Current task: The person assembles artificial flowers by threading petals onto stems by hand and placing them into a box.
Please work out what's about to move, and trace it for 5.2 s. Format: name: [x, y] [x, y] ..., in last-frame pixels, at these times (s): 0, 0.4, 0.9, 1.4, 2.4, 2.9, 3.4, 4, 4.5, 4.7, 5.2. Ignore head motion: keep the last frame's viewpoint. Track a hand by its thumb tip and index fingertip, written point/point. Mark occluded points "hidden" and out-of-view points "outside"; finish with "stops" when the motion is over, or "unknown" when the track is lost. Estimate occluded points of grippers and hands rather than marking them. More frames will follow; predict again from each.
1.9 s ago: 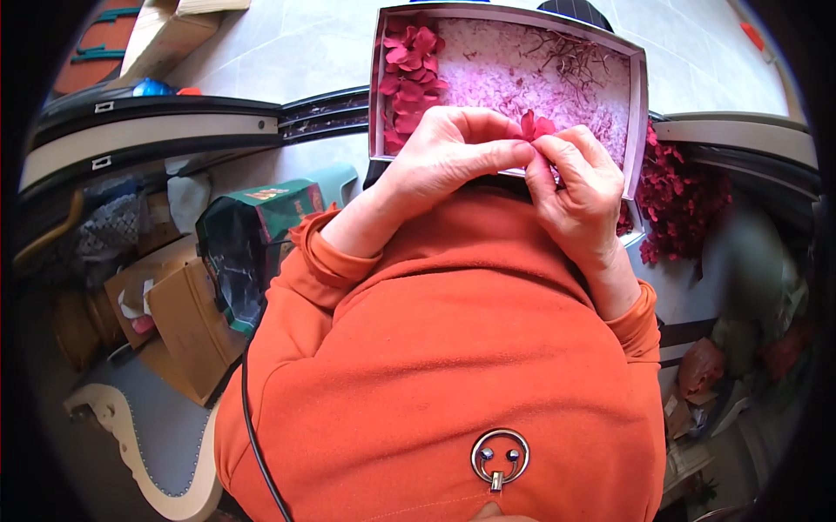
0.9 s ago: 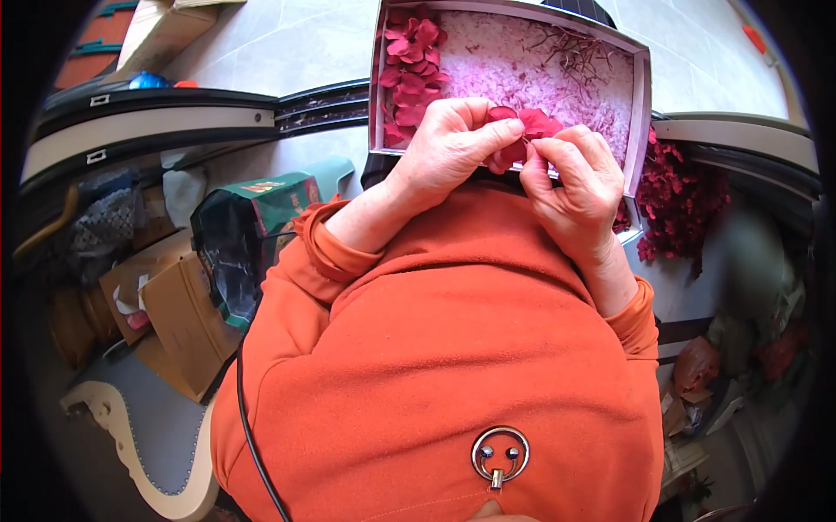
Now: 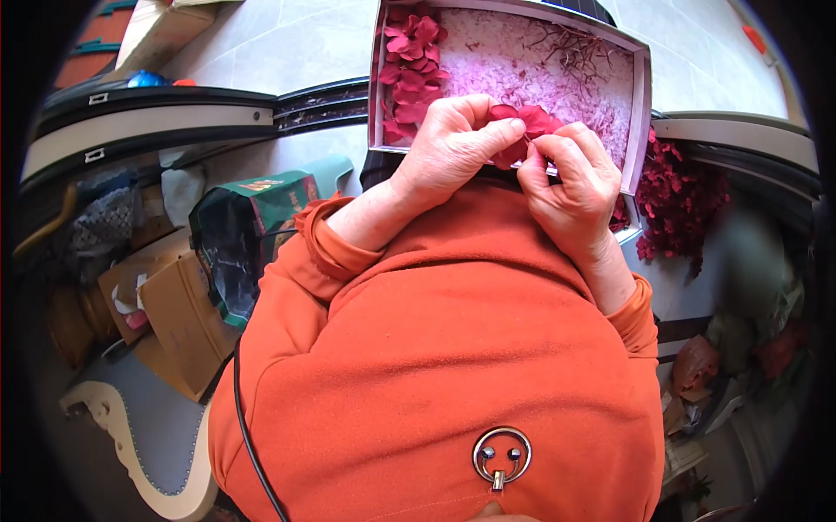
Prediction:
red fabric petal: [525, 123] [525, 122] [526, 121] [512, 110] hidden hidden hidden hidden hidden hidden hidden
red fabric petal: hidden hidden hidden hidden [487, 87] [515, 119] [508, 111] [513, 113] [510, 114] [510, 114] [502, 103]
left hand: [518, 126]/[522, 129] [518, 126]/[522, 128] [523, 129]/[528, 129] [518, 111]/[523, 116] [473, 109]/[473, 103] [502, 125]/[510, 108] [503, 115]/[513, 113] [508, 117]/[511, 117] [511, 122]/[511, 123] [513, 124]/[511, 123] [502, 113]/[500, 108]
right hand: [535, 151]/[539, 146] [532, 150]/[537, 142] [532, 149]/[536, 143] [539, 150]/[534, 128] [518, 146]/[516, 139] [518, 146]/[514, 140] [523, 140]/[527, 128] [527, 142]/[532, 145] [524, 144]/[527, 146] [523, 143]/[525, 145] [526, 131]/[524, 126]

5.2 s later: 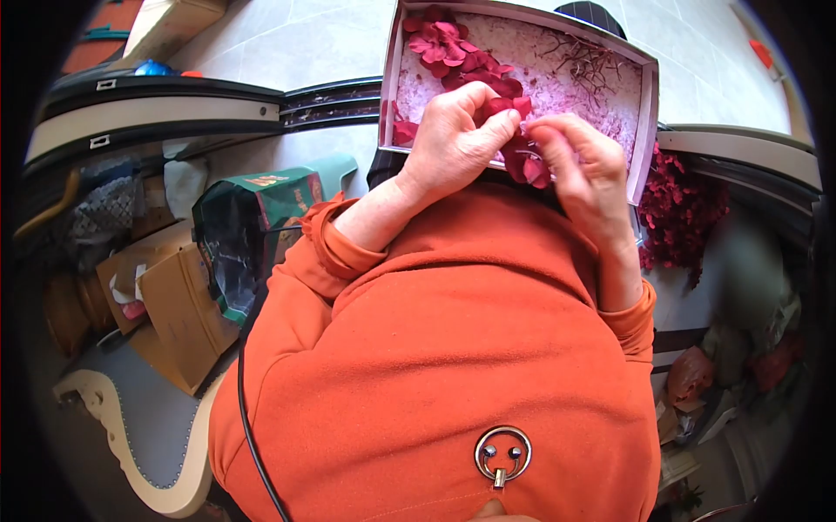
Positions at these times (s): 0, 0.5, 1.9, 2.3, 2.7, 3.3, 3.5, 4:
red artificial flower sprig: [528, 162] [522, 159] [531, 179] [531, 181] [541, 151] [538, 157] [539, 161] [574, 194]
red fabric petal: hidden hidden [535, 113] [536, 117] [534, 94] [540, 127] [541, 127] [538, 109]
left hand: [513, 120]/[512, 115] [502, 126]/[497, 126] [518, 91]/[514, 72] [534, 95]/[531, 84] [524, 89]/[531, 86] [531, 93]/[526, 140] [525, 105]/[534, 128] [533, 124]/[536, 117]
right hand: [537, 138]/[535, 134] [540, 155]/[542, 145] [530, 184]/[534, 179] [535, 184]/[540, 182] [556, 143]/[555, 139] [553, 148]/[555, 132] [560, 153]/[558, 137] [597, 142]/[595, 130]

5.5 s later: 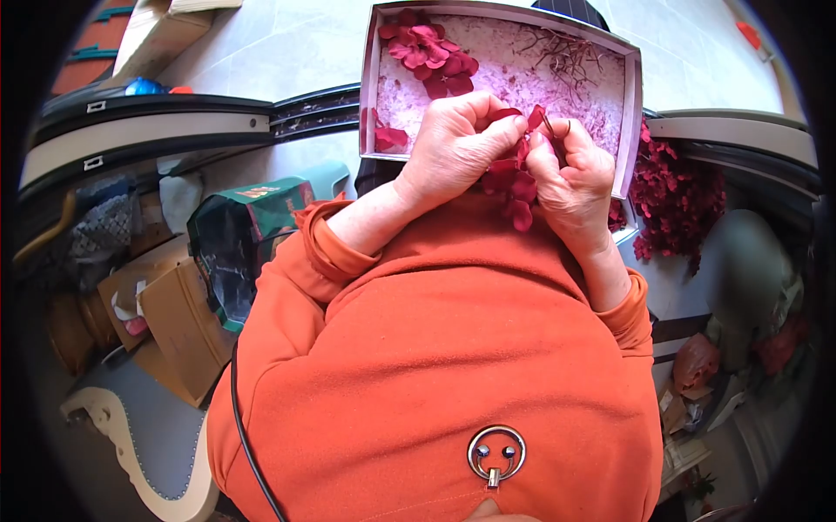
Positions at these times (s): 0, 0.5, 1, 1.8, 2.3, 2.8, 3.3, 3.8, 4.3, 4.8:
red artificial flower sprig: [517, 185] [512, 188] [518, 183] [540, 164] [578, 193] [556, 226] [557, 217] [559, 208] [549, 192] [545, 208]
red fabric petal: hidden hidden hidden hidden [491, 149] [491, 149] [493, 141] [496, 122] [533, 139] [519, 128]
left hand: [521, 124]/[520, 127] [521, 122]/[524, 127] [521, 114]/[521, 120] [524, 112]/[523, 120] [480, 93]/[485, 86] [459, 124]/[464, 113] [493, 133]/[484, 123] [487, 126]/[494, 118] [524, 140]/[537, 122] [512, 127]/[519, 98]
right hand: [531, 137]/[537, 137] [524, 135]/[532, 130] [531, 138]/[539, 127] [554, 115]/[547, 105] [591, 130]/[581, 124] [541, 189]/[542, 187] [544, 178]/[547, 175] [552, 165]/[551, 163] [544, 142]/[544, 135] [539, 173]/[539, 172]

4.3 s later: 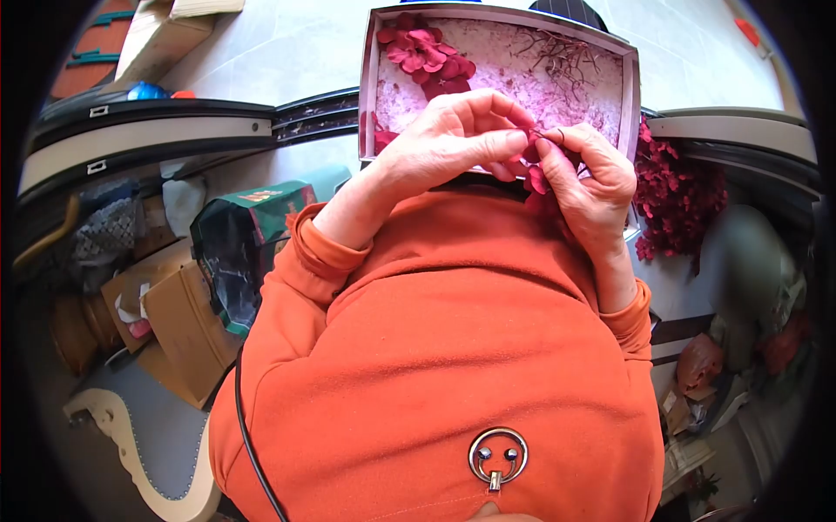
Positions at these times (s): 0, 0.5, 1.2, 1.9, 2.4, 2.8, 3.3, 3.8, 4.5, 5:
red artificial flower sprig: [546, 193] [542, 210] [540, 189] [525, 171] [527, 173] [525, 174] [532, 189] [527, 190] [530, 177] [522, 174]
red fabric petal: [529, 141] [515, 130] [519, 129] [524, 132] [527, 134] [532, 134] [535, 129] [527, 129] [534, 129] hidden
left hand: [520, 142]/[533, 124] [509, 129]/[516, 100] [518, 137]/[517, 87] [521, 137]/[500, 90] [525, 139]/[501, 93] [525, 140]/[498, 102] [528, 138]/[531, 140] [523, 135]/[525, 143] [525, 139]/[525, 147] [453, 94]/[432, 71]
right hand: [541, 143]/[540, 136] [536, 174]/[536, 174] [544, 148]/[547, 143] [531, 171]/[534, 154] [531, 171]/[537, 155] [533, 167]/[539, 156] [541, 151]/[545, 146] [539, 150]/[542, 146] [538, 149]/[542, 146] [518, 134]/[515, 137]

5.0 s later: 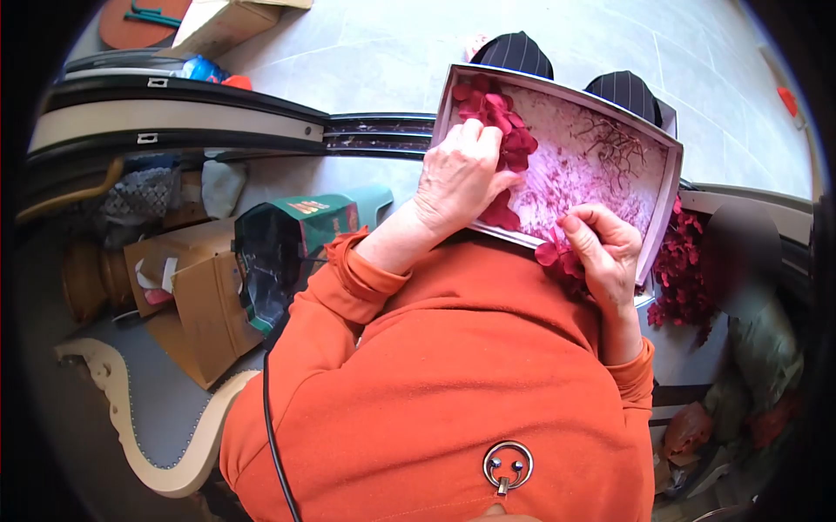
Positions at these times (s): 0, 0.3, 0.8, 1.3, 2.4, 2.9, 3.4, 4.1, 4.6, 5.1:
red artificial flower sprig: [562, 254] [557, 228] [552, 184] [540, 189] [531, 190] [531, 191] [535, 191] [547, 198] [546, 192] [549, 186]
red fabric petal: hidden [513, 136] [538, 149] [535, 160] [537, 163] [535, 167] hidden hidden hidden hidden
red fabric petal: hidden hidden hidden hidden hidden hidden [527, 120] [557, 158] [552, 155] [555, 163]
left hand: [515, 164]/[501, 138] [502, 150]/[509, 130] [534, 162]/[545, 162] [529, 157]/[535, 168] [527, 169]/[531, 169] [529, 169]/[532, 170] [520, 119]/[520, 110] [547, 163]/[552, 151] [538, 164]/[542, 152] [539, 173]/[541, 154]
right hand: [566, 219]/[562, 220] [553, 192]/[552, 200] [545, 171]/[546, 166] [542, 184]/[548, 174] [545, 185]/[548, 182] [542, 184]/[544, 179] [546, 190]/[549, 182] [553, 178]/[554, 169] [555, 186]/[562, 179] [558, 181]/[564, 179]

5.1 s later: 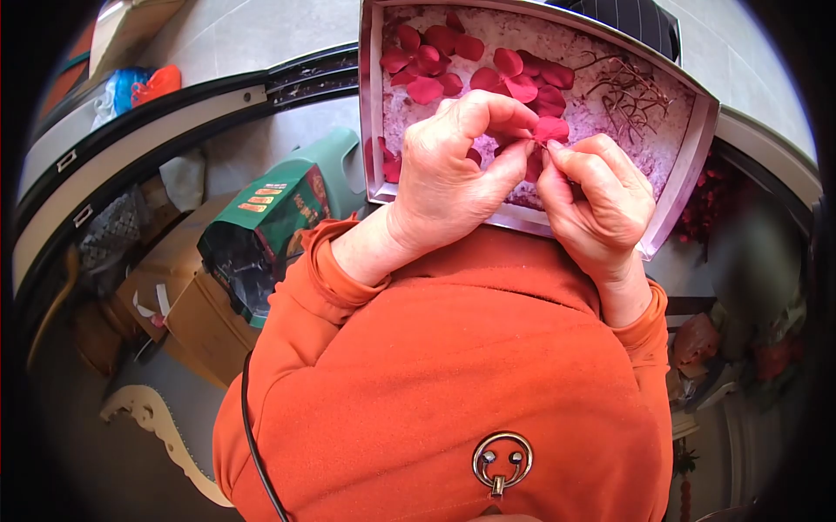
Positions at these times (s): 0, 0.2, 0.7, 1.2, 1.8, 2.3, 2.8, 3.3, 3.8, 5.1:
red artificial flower sprig: [537, 166] [535, 165] [538, 162] [539, 161] [537, 162] [536, 163] [535, 171] [681, 214] hidden hidden
left hand: [521, 143]/[523, 119] [519, 140]/[521, 117] [520, 141]/[527, 120] [516, 139]/[527, 104] [524, 142]/[546, 105] [528, 138]/[523, 138] [530, 142]/[527, 140] [548, 106]/[544, 70] [469, 45]/[457, 39] [616, 143]/[628, 139]
right hand: [550, 155]/[558, 160] [550, 156]/[555, 160] [550, 156]/[558, 161] [551, 156]/[559, 161] [549, 160]/[552, 156] [551, 155]/[557, 148] [547, 156]/[552, 153] [705, 216]/[709, 212] [765, 197]/[774, 182] [668, 106]/[666, 83]

